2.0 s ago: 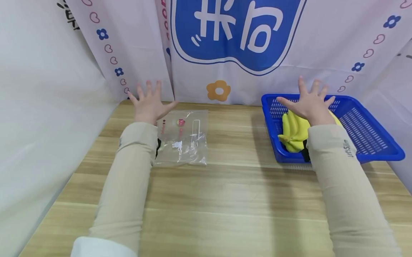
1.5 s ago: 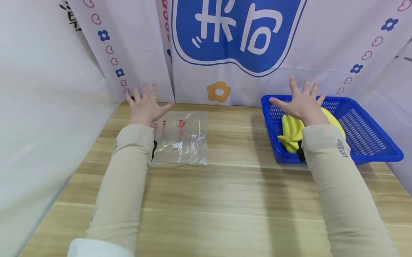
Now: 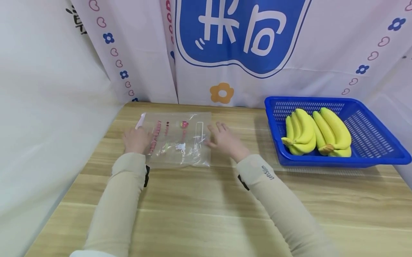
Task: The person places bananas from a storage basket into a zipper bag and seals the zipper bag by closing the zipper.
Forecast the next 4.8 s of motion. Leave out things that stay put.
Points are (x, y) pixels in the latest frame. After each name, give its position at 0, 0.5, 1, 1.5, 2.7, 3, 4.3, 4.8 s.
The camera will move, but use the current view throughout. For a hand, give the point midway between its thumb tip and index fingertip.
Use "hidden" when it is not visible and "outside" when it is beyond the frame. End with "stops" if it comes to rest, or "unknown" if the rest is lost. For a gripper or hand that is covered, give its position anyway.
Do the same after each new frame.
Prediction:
clear zipper bag with pink print: (174, 139) (174, 139) (173, 139) (175, 141) (177, 142) (179, 144) stops
left hand: (142, 134) (149, 140) (151, 139) (153, 139) (153, 139) (155, 138) (155, 140) (162, 143)
right hand: (201, 134) (193, 147) (191, 153) (188, 159) (184, 160) (190, 155) unknown

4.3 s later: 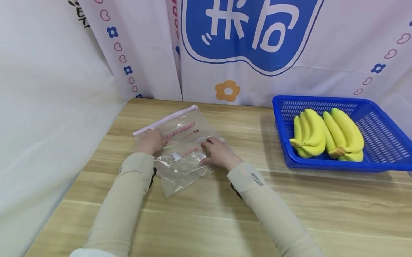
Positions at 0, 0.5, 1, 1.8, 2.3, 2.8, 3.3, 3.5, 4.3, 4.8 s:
clear zipper bag with pink print: (182, 146) (183, 146) (184, 144) (190, 146) (191, 144) (192, 144) (193, 145) (193, 145) (195, 148) (194, 149)
left hand: (158, 138) (165, 142) (169, 145) (173, 140) (171, 144) (171, 143) (172, 139) (172, 139) (174, 139) (172, 141)

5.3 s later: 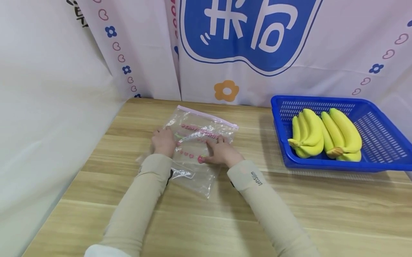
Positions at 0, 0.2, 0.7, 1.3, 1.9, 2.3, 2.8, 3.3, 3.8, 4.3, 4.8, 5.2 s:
clear zipper bag with pink print: (192, 148) (192, 148) (192, 147) (192, 146) (191, 147) (190, 145) (189, 145) (189, 144) (189, 142) stops
left hand: (168, 137) (168, 136) (174, 138) (176, 137) (175, 137) (175, 139) (178, 137) (179, 137) (179, 136) stops

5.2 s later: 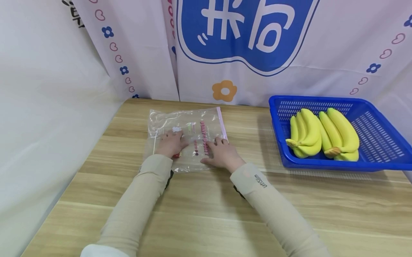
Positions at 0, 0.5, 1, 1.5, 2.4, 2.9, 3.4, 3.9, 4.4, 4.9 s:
clear zipper bag with pink print: (187, 141) (187, 140) (187, 140) (187, 140) (187, 139) (187, 139) (187, 136) (185, 133) (193, 120) (196, 114)
right hand: (198, 151) (201, 151) (210, 143) (223, 143) (220, 139) (218, 137) (214, 126) (210, 125) (221, 117) (219, 111)

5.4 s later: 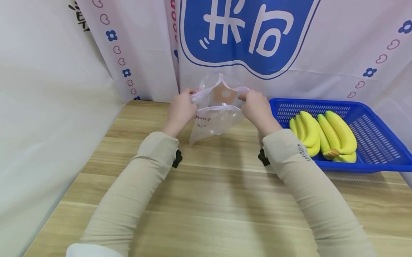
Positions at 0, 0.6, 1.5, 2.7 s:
left hand: (188, 99) (186, 96) (192, 87) (197, 84)

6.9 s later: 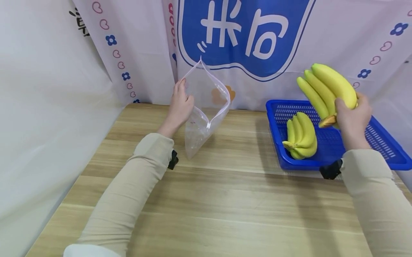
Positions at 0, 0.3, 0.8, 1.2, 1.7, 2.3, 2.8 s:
clear zipper bag with pink print: (205, 107) (205, 107) (205, 107) (205, 108) (208, 112) (208, 115) (209, 117)
yellow banana bunch with brown stem: (328, 94) (309, 82) (269, 74) (244, 76) (235, 87) (230, 96) (228, 101)
left hand: (182, 87) (183, 86) (184, 87) (186, 86) (187, 86) (191, 87) (196, 90)
right hand: (338, 96) (320, 83) (281, 71) (256, 70) (241, 79) (235, 85) (233, 91)

